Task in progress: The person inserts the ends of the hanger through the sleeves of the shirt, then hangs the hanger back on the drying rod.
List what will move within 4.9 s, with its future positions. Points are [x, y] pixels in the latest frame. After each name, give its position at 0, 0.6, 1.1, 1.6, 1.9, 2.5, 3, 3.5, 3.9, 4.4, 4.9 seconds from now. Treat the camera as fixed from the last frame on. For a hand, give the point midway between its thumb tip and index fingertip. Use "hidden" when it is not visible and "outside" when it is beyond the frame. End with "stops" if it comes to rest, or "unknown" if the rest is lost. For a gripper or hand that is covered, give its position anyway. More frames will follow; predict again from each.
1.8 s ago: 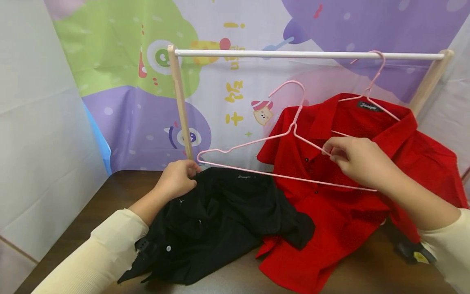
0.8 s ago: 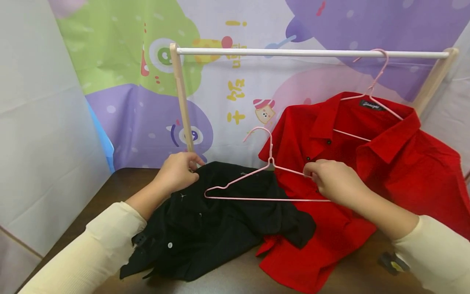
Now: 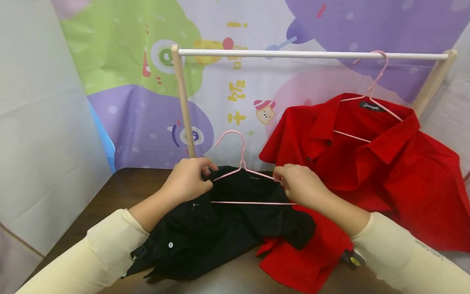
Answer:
pink wire hanger: [242, 165] [241, 161] [240, 162] [237, 165] [236, 166] [228, 165] [225, 157] [227, 156] [223, 153] [224, 144] [215, 139]
black button-up shirt: [219, 219] [219, 219] [219, 219] [218, 220] [218, 220] [217, 220] [218, 218] [219, 217] [218, 216] [219, 213] [221, 209]
left hand: [212, 175] [216, 179] [214, 170] [217, 171] [216, 171] [210, 169] [209, 163] [211, 161] [208, 160] [210, 154] [204, 151]
right hand: [276, 180] [271, 181] [271, 182] [269, 186] [266, 191] [274, 183] [274, 195] [268, 202] [275, 193] [273, 193] [292, 176]

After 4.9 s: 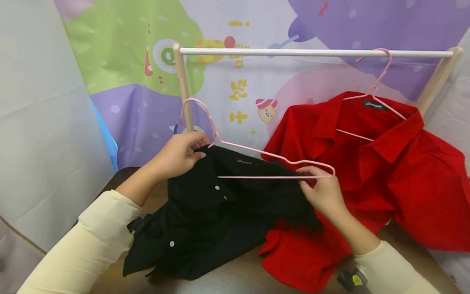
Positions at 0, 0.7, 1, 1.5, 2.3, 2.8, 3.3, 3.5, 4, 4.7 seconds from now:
pink wire hanger: [217, 138] [213, 136] [216, 140] [227, 139] [230, 145] [234, 146] [232, 147] [233, 149] [236, 150] [225, 147]
black button-up shirt: [222, 208] [225, 204] [224, 205] [225, 207] [229, 211] [230, 214] [232, 214] [234, 215] [237, 217] [238, 213]
left hand: [206, 150] [203, 146] [201, 148] [205, 149] [211, 158] [215, 160] [213, 163] [213, 164] [216, 165] [211, 162]
right hand: [294, 175] [309, 160] [307, 161] [308, 168] [292, 165] [272, 164] [258, 170] [253, 172] [243, 180] [264, 173]

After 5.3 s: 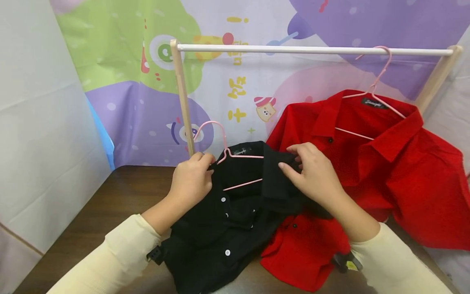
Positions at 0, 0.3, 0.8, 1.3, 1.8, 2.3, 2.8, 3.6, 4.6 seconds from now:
pink wire hanger: [227, 151] [235, 153] [231, 154] [234, 146] [231, 144] [232, 147] [238, 153] [245, 154] [250, 163]
black button-up shirt: [237, 214] [238, 215] [238, 218] [242, 214] [239, 212] [239, 213] [239, 216] [240, 220] [241, 224]
left hand: [211, 166] [216, 168] [212, 170] [218, 164] [215, 160] [214, 160] [220, 162] [211, 172] [213, 177]
right hand: [280, 158] [268, 161] [269, 163] [248, 171] [245, 168] [268, 156] [268, 165] [275, 165] [285, 181]

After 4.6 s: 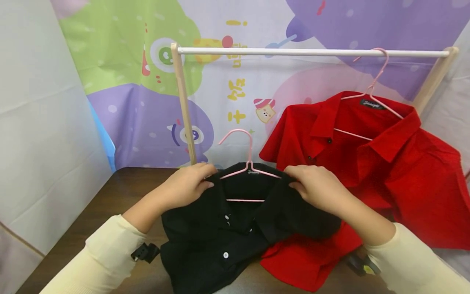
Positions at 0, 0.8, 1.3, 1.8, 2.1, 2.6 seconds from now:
pink wire hanger: [250, 164] [271, 156] [290, 146] [307, 135] [316, 125] [327, 101]
black button-up shirt: [241, 225] [244, 220] [252, 215] [262, 207] [268, 200] [279, 186]
left hand: [213, 178] [207, 165] [195, 154] [190, 147] [188, 140] [184, 128]
right hand: [284, 181] [300, 176] [315, 171] [329, 166] [335, 160] [345, 141]

